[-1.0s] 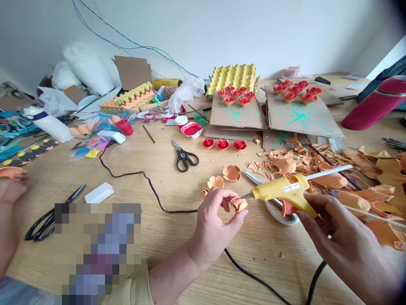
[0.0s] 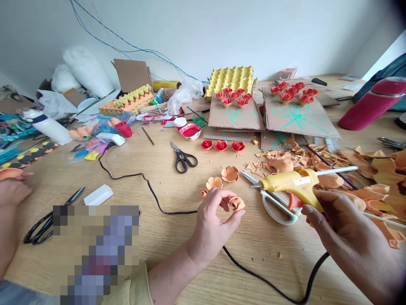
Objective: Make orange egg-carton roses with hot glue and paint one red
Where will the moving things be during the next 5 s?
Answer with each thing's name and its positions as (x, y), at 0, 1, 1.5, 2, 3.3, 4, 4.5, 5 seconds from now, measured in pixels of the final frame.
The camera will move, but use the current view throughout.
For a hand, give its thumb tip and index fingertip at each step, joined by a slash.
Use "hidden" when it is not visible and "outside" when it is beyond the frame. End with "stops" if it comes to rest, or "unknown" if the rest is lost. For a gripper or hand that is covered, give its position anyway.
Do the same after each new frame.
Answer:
yellow hot glue gun: (296, 183) (283, 193) stops
orange egg-carton rosebud: (237, 203) (256, 229) (257, 231) (257, 233) (257, 235) (258, 235) (258, 236) (252, 232)
left hand: (236, 209)/(237, 204) (256, 233)/(262, 229) (254, 236)/(263, 233) (254, 236)/(261, 238) (257, 238)/(261, 241) (261, 236)/(262, 239) (261, 237)/(264, 240) (249, 234)/(255, 236)
right hand: (301, 205)/(306, 200) (264, 235)/(258, 233) (265, 237)/(259, 238) (264, 237)/(258, 237) (268, 240)/(262, 237) (269, 239)/(262, 236) (270, 237)/(263, 225) (286, 228)/(286, 233)

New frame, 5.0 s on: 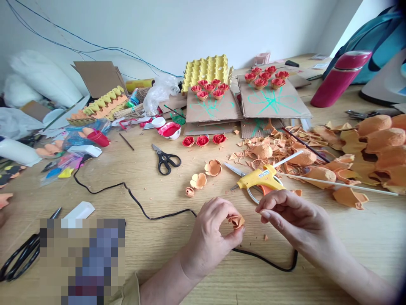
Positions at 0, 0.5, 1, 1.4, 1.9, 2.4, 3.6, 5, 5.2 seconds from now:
left hand: (235, 224)/(239, 225) (235, 227)/(238, 228) (236, 224)/(239, 225) (234, 226)/(239, 228) (245, 229)/(244, 230) (244, 225)/(247, 226) (244, 225)/(247, 228) (245, 226)/(246, 226) (247, 228)/(246, 224)
right hand: (262, 212)/(265, 217) (263, 210)/(266, 216) (265, 231)/(272, 247) (298, 181)/(293, 185) (273, 202)/(267, 204) (250, 224)/(245, 223) unknown

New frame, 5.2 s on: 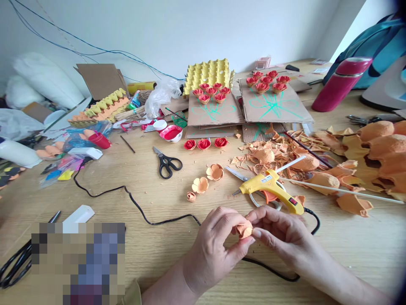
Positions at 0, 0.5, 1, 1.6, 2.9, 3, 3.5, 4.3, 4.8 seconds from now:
yellow hot glue gun: (266, 184) (266, 184) (266, 184) (266, 184) (265, 182) (265, 183) (263, 183) (276, 169) (282, 166)
orange egg-carton rosebud: (244, 229) (244, 227) (246, 224) (244, 224) (237, 214) (239, 218) (229, 212) stops
left hand: (250, 235)/(250, 231) (221, 216)/(228, 220) (249, 235)/(247, 219) (240, 227)/(247, 219) (233, 222)/(238, 208) (234, 225)/(242, 214) (226, 217)/(231, 216) (213, 189)/(214, 171) (218, 181)/(224, 169)
right hand: (251, 229)/(248, 233) (253, 228)/(248, 226) (255, 225)/(247, 223) (266, 214)/(276, 227) (277, 201)/(273, 197) (277, 197)/(275, 189) (271, 195)/(277, 189) (286, 184)/(288, 183) (299, 182)/(291, 179)

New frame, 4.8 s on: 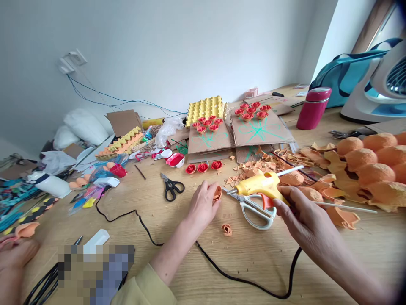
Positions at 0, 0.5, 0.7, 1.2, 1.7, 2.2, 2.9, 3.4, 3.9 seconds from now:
orange egg-carton rosebud: (226, 230) (226, 230) (226, 230) (180, 205) stops
orange egg-carton petal cup: (217, 192) (222, 204) (218, 203) (218, 203) (218, 203) (227, 216) (225, 212) (228, 214) (223, 215)
orange egg-carton petal cup: (218, 196) (222, 208) (219, 207) (219, 207) (219, 207) (227, 220) (227, 217) (231, 219) (227, 224)
left hand: (217, 201)/(221, 189) (215, 216)/(224, 201) (225, 231)/(225, 218) (184, 208)/(185, 204) (199, 209)/(206, 197) (222, 225)/(227, 223) (222, 220)/(229, 223) (225, 223)/(232, 223) (223, 221)/(227, 223)
right hand: (272, 198)/(274, 196) (271, 198)/(274, 197) (270, 198)/(271, 196) (270, 200)/(271, 197) (268, 202)/(274, 198) (269, 201)/(270, 200) (266, 202)/(265, 200) (264, 204)/(263, 200) (264, 210)/(263, 204)

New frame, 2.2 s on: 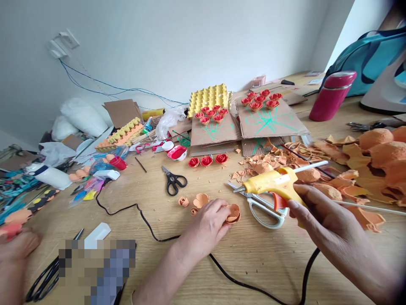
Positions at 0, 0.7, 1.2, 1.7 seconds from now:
right hand: (286, 200)/(283, 198) (281, 201)/(277, 197) (279, 203)/(274, 197) (277, 208)/(274, 201)

